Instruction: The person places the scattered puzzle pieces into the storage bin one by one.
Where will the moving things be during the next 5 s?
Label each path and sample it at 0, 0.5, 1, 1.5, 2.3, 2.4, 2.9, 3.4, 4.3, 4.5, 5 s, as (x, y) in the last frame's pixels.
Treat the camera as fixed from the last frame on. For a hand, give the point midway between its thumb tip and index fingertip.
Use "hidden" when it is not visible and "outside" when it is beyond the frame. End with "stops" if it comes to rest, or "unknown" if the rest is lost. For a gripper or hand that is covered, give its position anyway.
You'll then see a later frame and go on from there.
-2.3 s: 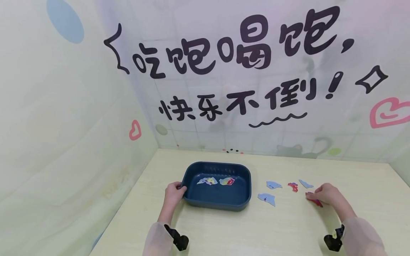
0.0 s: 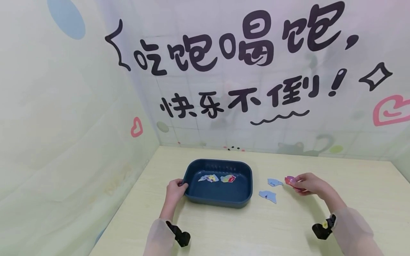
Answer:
large pink puzzle piece: (291, 181) (286, 180) (274, 174) (266, 168) (238, 168) (235, 168) (228, 171) (217, 172) (208, 181) (206, 181) (203, 181)
right hand: (285, 184) (279, 184) (269, 178) (261, 170) (235, 168) (232, 168) (225, 171) (215, 173) (205, 178) (203, 178) (200, 179)

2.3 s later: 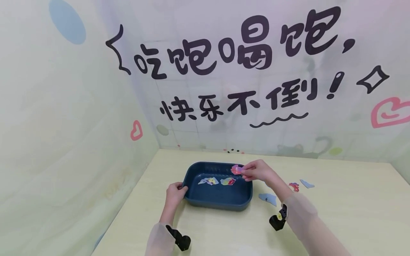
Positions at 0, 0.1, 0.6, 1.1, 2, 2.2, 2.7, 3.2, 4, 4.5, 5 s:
large pink puzzle piece: (238, 170) (235, 171) (228, 173) (217, 175) (208, 183) (206, 184) (203, 184) (201, 187) stops
right hand: (235, 170) (232, 171) (225, 173) (215, 175) (205, 181) (203, 181) (200, 181) (198, 185) (202, 181) (216, 174) (229, 171)

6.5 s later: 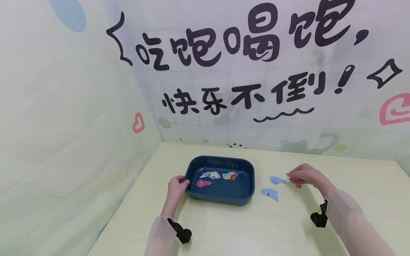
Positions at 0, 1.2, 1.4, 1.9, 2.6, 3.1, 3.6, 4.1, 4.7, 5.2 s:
small red puzzle piece: (298, 184) (294, 181) (293, 180) (292, 181) (292, 182) (285, 176) (278, 171) (271, 165) (259, 163) (243, 165)
right hand: (280, 176) (289, 182) (289, 182) (288, 184) (289, 185) unknown

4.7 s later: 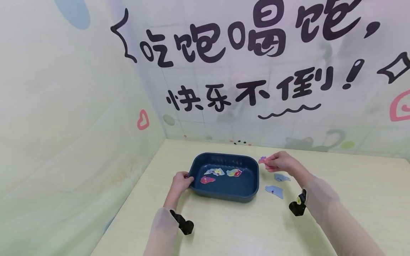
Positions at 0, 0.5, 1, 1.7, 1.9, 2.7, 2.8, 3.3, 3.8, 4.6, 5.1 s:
small red puzzle piece: (263, 161) (248, 163) (239, 167) (227, 175) (225, 177) (222, 180) stops
right hand: (257, 162) (243, 163) (234, 166) (221, 176) (220, 176) (223, 174) (224, 173) (234, 169) (247, 164) (272, 168) (290, 171)

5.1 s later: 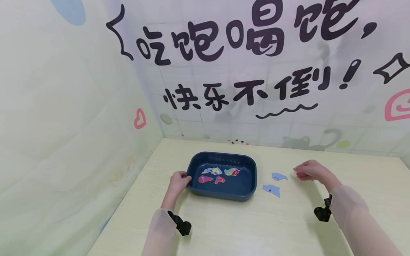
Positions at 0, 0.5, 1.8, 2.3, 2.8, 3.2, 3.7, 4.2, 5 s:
narrow light blue puzzle piece: hidden hidden (309, 176) (309, 176) (302, 171) (287, 165) (268, 160) (258, 160) (245, 163)

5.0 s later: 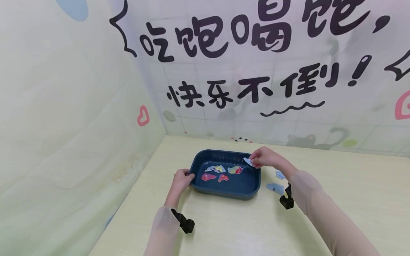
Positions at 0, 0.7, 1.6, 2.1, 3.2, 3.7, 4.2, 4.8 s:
narrow light blue puzzle piece: (249, 161) (240, 173) (238, 179) stops
right hand: (243, 161) (235, 171) (233, 177) (232, 176) (244, 163) (255, 160) (265, 165) (275, 172)

